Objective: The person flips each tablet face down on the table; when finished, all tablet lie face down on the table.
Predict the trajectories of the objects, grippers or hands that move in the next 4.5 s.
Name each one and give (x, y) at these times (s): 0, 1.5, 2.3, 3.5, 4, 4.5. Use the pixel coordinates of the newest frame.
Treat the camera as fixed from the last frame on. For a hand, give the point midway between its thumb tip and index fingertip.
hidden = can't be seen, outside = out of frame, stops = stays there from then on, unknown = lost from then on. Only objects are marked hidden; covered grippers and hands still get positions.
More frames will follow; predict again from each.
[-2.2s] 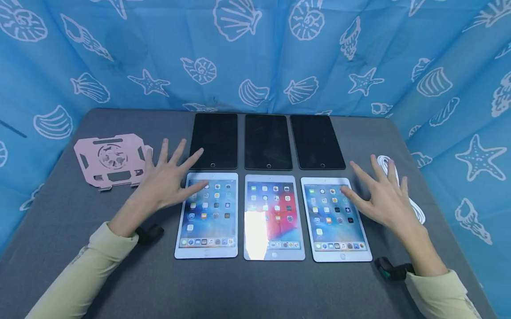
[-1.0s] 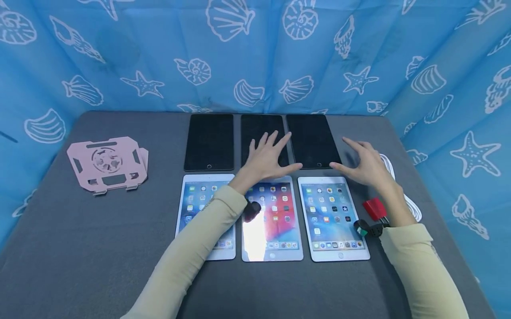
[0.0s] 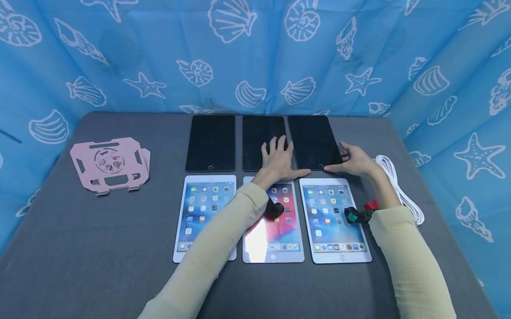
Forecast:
black and gray tablet: (315, 142) (323, 134) (314, 130) (293, 122) (296, 127) (305, 137)
left hand: (306, 155) (311, 156) (307, 157) (302, 127) (302, 131) (300, 143)
right hand: (339, 154) (342, 141) (329, 133) (301, 152) (305, 155) (317, 158)

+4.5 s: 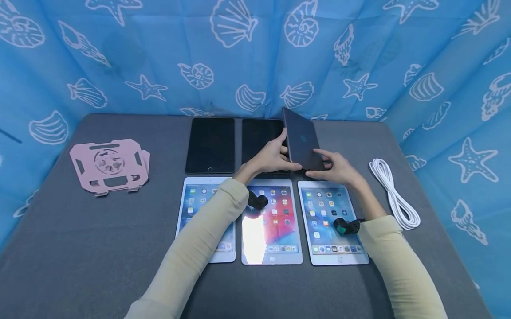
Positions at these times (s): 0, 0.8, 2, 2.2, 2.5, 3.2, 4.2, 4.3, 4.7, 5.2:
black and gray tablet: (303, 140) (311, 146) stops
left hand: (298, 146) (302, 155) (304, 156) (304, 156) (304, 157) (307, 154) (257, 146) (255, 148) (254, 156) (253, 157)
right hand: (316, 161) (326, 165) (328, 164) (328, 164) (328, 164) (327, 163) (300, 157) (296, 157) (287, 160) (285, 160)

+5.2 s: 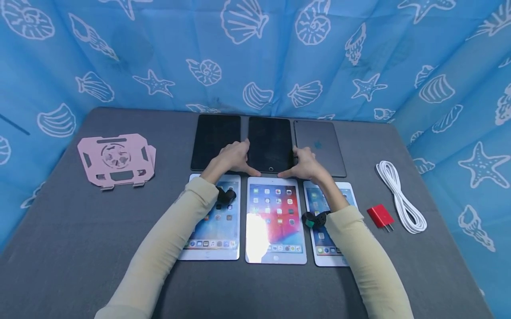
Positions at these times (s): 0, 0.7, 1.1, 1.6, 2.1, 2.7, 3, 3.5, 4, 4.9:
black and gray tablet: (270, 144) (270, 145) (272, 143) (273, 140) (278, 136) (283, 133) (284, 131) (284, 128) (283, 127) (272, 128)
left hand: (259, 156) (260, 156) (261, 156) (262, 159) (267, 155) (275, 155) (280, 155) (286, 155) (283, 134) (276, 129)
right hand: (291, 160) (292, 159) (293, 154) (292, 150) (297, 145) (299, 139) (297, 137) (293, 138) (289, 141) (280, 152)

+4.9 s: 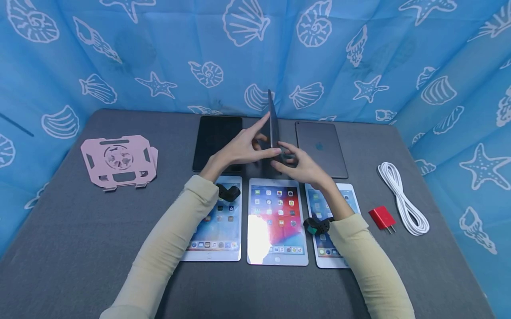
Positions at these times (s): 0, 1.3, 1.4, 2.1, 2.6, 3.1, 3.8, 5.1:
black and gray tablet: (274, 129) (271, 141) (271, 141) (271, 143) (272, 144) stops
left hand: (278, 130) (262, 146) (262, 147) (261, 152) (261, 154) (266, 158) (262, 156) (252, 150)
right hand: (281, 153) (283, 159) (283, 159) (284, 161) (286, 161) (285, 164) (285, 165) (273, 157)

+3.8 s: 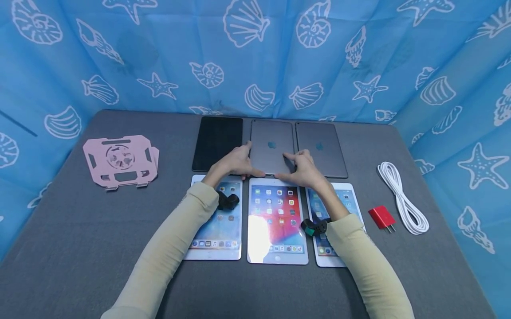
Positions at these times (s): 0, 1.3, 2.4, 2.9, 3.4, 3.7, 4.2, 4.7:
left hand: (262, 156) (252, 150) (203, 154) (207, 152) stops
right hand: (285, 164) (273, 157) (245, 158) (241, 158) stops

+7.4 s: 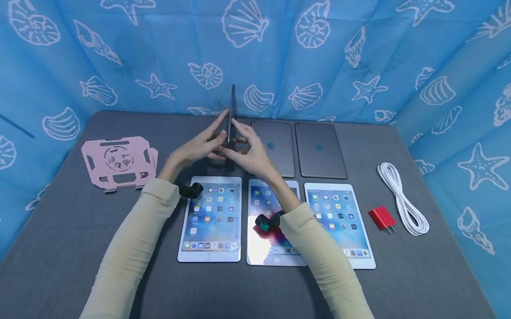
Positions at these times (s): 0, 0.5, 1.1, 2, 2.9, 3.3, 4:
black and gray tablet: (232, 125) (221, 129) (218, 135) (221, 141) stops
left hand: (232, 121) (221, 124) (210, 136) (209, 147) (210, 148) stops
right hand: (233, 134) (227, 149) (232, 158) (235, 160) stops

